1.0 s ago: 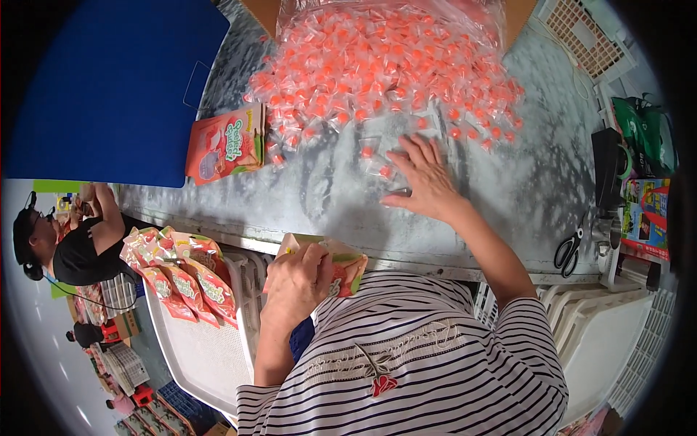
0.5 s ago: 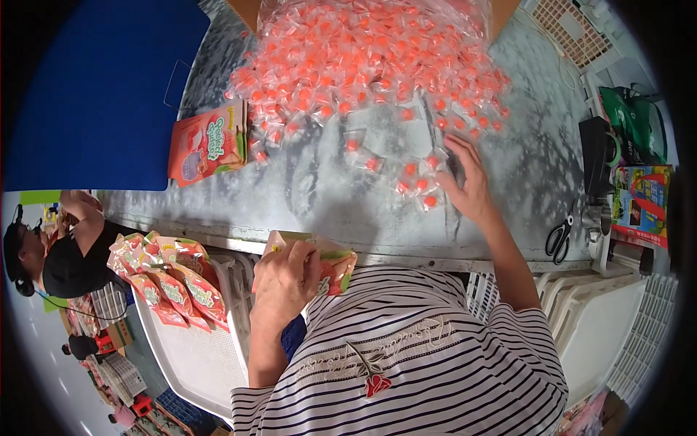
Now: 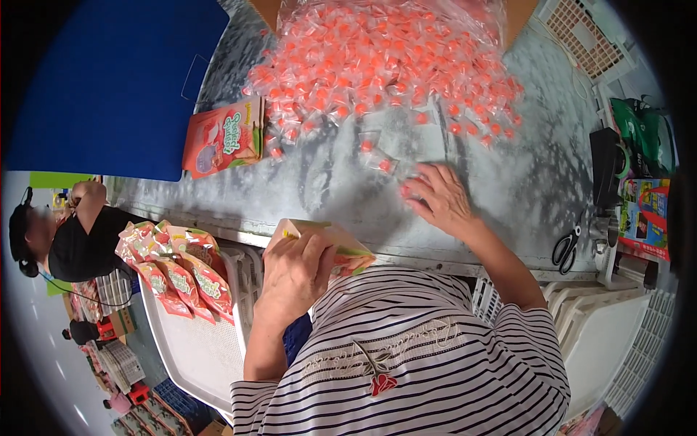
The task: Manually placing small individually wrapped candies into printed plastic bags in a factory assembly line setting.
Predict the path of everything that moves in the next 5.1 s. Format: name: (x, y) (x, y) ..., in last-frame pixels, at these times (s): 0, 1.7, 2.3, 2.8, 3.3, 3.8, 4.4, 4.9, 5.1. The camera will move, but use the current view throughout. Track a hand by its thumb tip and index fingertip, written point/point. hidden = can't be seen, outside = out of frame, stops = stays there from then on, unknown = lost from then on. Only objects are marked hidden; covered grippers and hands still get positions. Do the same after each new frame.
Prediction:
red printed candy pouch: (325, 249) (346, 237) (339, 247) (326, 245) (324, 247) (330, 246) (353, 240) (344, 233) (345, 233)
bunch of wrapped red candies: hidden hidden (377, 159) (387, 179) (382, 178) (396, 199) (392, 195) hidden hidden
left hand: (327, 251)/(325, 246) (353, 246)/(348, 242) (339, 254)/(330, 253) (324, 251)/(316, 249) (315, 253)/(314, 246) (330, 255)/(320, 255) (356, 244)/(347, 243) (382, 251)/(379, 246) (366, 246)/(361, 240)
right hand: (413, 205)/(410, 182) (381, 179)/(375, 179) (369, 154)/(367, 131) (440, 145)/(432, 141) (387, 181)/(385, 151) (386, 208)/(384, 179) (390, 190)/(389, 184) (358, 187)/(362, 178) (360, 214)/(351, 200)

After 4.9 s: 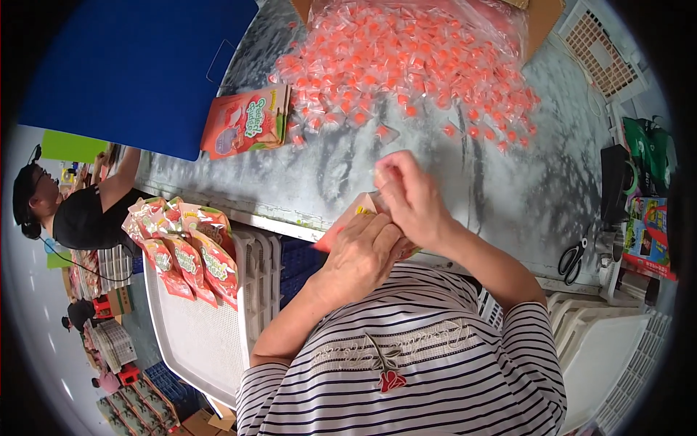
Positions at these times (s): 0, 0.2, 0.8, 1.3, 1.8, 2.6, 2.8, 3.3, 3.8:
bunch of wrapped red candies: hidden hidden hidden (473, 130) (446, 142) (447, 164) (447, 164) (424, 175) (438, 181)
left hand: (398, 242)/(395, 236) (382, 235)/(379, 229) (373, 256)/(375, 245) (362, 250)/(362, 243) (353, 241)/(350, 237) (353, 244)/(349, 239) (350, 245)/(345, 241) (353, 239)/(349, 231) (360, 238)/(355, 232)
right hand: (380, 177)/(383, 169) (380, 203)/(371, 189) (386, 286)/(378, 240) (412, 207)/(411, 174) (445, 159)/(444, 139) (388, 150)/(377, 133) (400, 160)/(389, 145) (425, 190)/(430, 145) (432, 179)/(432, 171)

